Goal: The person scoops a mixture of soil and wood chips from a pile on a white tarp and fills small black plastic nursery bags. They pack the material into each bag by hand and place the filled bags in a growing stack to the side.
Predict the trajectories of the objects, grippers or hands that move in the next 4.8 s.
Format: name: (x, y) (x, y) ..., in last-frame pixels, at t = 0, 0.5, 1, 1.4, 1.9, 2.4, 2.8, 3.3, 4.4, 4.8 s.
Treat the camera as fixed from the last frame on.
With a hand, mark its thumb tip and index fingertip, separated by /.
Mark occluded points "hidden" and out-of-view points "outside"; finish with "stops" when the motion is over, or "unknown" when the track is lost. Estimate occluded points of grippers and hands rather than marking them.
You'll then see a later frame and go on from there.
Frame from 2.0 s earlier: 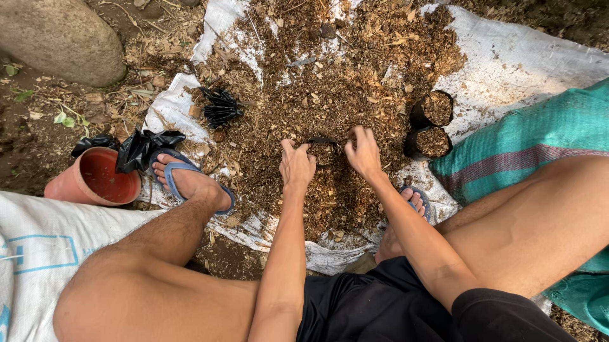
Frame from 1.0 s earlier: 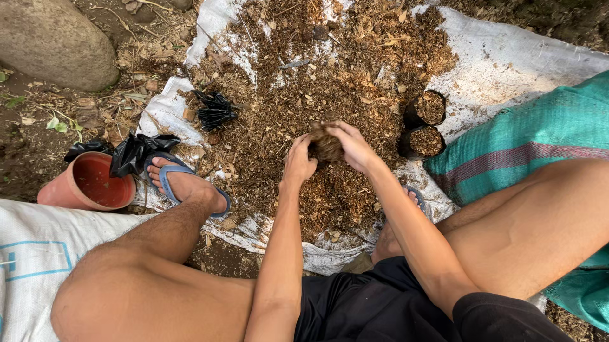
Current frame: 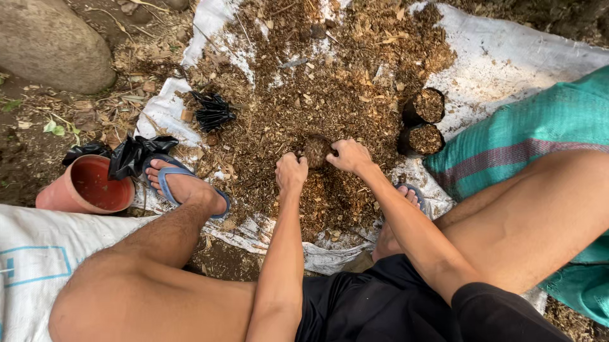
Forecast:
left hand: (302, 162)/(298, 172) (306, 170)/(293, 164) (299, 174)/(289, 167) (306, 178)/(292, 163) (297, 157)/(293, 154) (299, 164)/(300, 173) (302, 161)/(301, 169) (308, 164)/(306, 175) (302, 166)/(299, 170) (311, 168)/(296, 160)
right hand: (331, 158)/(333, 152) (334, 143)/(338, 129) (339, 170)/(337, 149) (338, 187)/(336, 168) (323, 136)/(319, 137) (319, 162)/(321, 160) (334, 163)/(341, 168) (333, 157)/(336, 152) (332, 160)/(339, 165) (336, 186)/(338, 164)

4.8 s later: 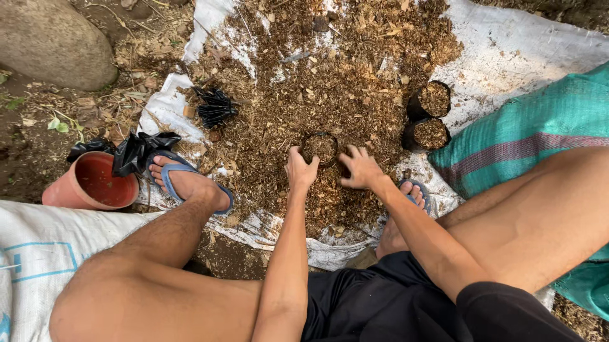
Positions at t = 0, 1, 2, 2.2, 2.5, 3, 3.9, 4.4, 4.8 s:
left hand: (316, 159)/(300, 151) (304, 145)/(307, 139) (311, 151)/(307, 148) (301, 142)/(295, 142) (314, 159)/(307, 160) (308, 155)/(301, 160) (314, 154)/(311, 148) (311, 149)/(308, 141) (311, 149)/(307, 142)
right hand: (341, 177)/(343, 155) (328, 143)/(325, 140) (334, 151)/(333, 140) (334, 153)/(327, 141) (338, 145)/(334, 137) (342, 148)/(338, 135) (351, 147)/(349, 144) (329, 156)/(328, 142) (333, 150)/(329, 141)

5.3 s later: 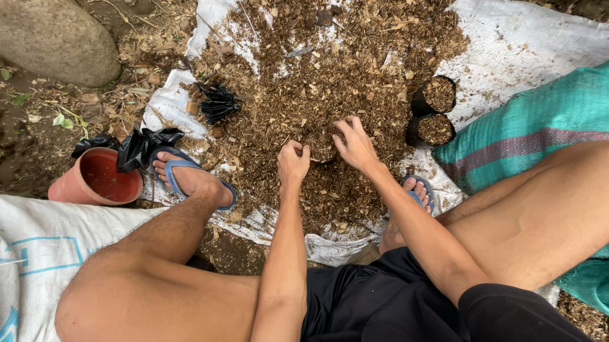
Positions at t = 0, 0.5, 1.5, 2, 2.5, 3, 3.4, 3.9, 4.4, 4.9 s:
black nursery bag with soil mix: (323, 149) (324, 150) (487, 45) (447, 64) (436, 65) stops
empty black plastic nursery bag: (218, 103) (218, 103) (218, 103) (218, 103) (218, 103) (210, 108) (240, 116) (258, 120) (263, 131) (300, 133)
left hand: (306, 150)/(301, 152) (310, 139)/(305, 124) (299, 161)/(289, 148) (298, 162)/(291, 151) (265, 146)/(253, 134) (230, 132)/(217, 122) (242, 132)/(232, 126) (251, 133)/(245, 128) (250, 133)/(244, 129) (288, 132)/(293, 129)
right hand: (332, 141)/(330, 128) (335, 151)/(343, 158) (497, 53)/(488, 60) (462, 71)/(453, 77) (459, 71)/(460, 78) (323, 174)/(306, 161) (303, 150)/(295, 131) (307, 144)/(309, 122) (301, 176)/(289, 154) (308, 131)/(308, 132)

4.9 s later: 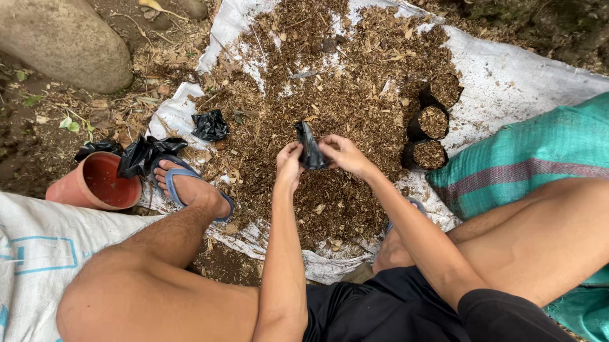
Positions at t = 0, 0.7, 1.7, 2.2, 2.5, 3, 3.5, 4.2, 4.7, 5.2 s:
empty black plastic nursery bag: (311, 147) (330, 145) (329, 130) (323, 144) (336, 140) (321, 147) (327, 141) (335, 145) (343, 153) (310, 151)
left hand: (300, 146)/(306, 144) (322, 148)/(313, 138) (316, 141)/(308, 139) (326, 152)/(308, 133) (323, 150)/(313, 139) (323, 161)/(305, 134) (317, 151)/(314, 157) (330, 159)/(325, 165) (334, 163)/(332, 164) (296, 154)/(302, 146)
right hand: (321, 146)/(321, 147) (351, 138)/(346, 139) (358, 137)/(358, 131) (345, 151)/(343, 145) (361, 145)/(352, 136) (342, 149)/(343, 158) (345, 145)/(349, 135) (338, 159)/(331, 154) (342, 173)/(340, 172) (319, 142)/(314, 143)

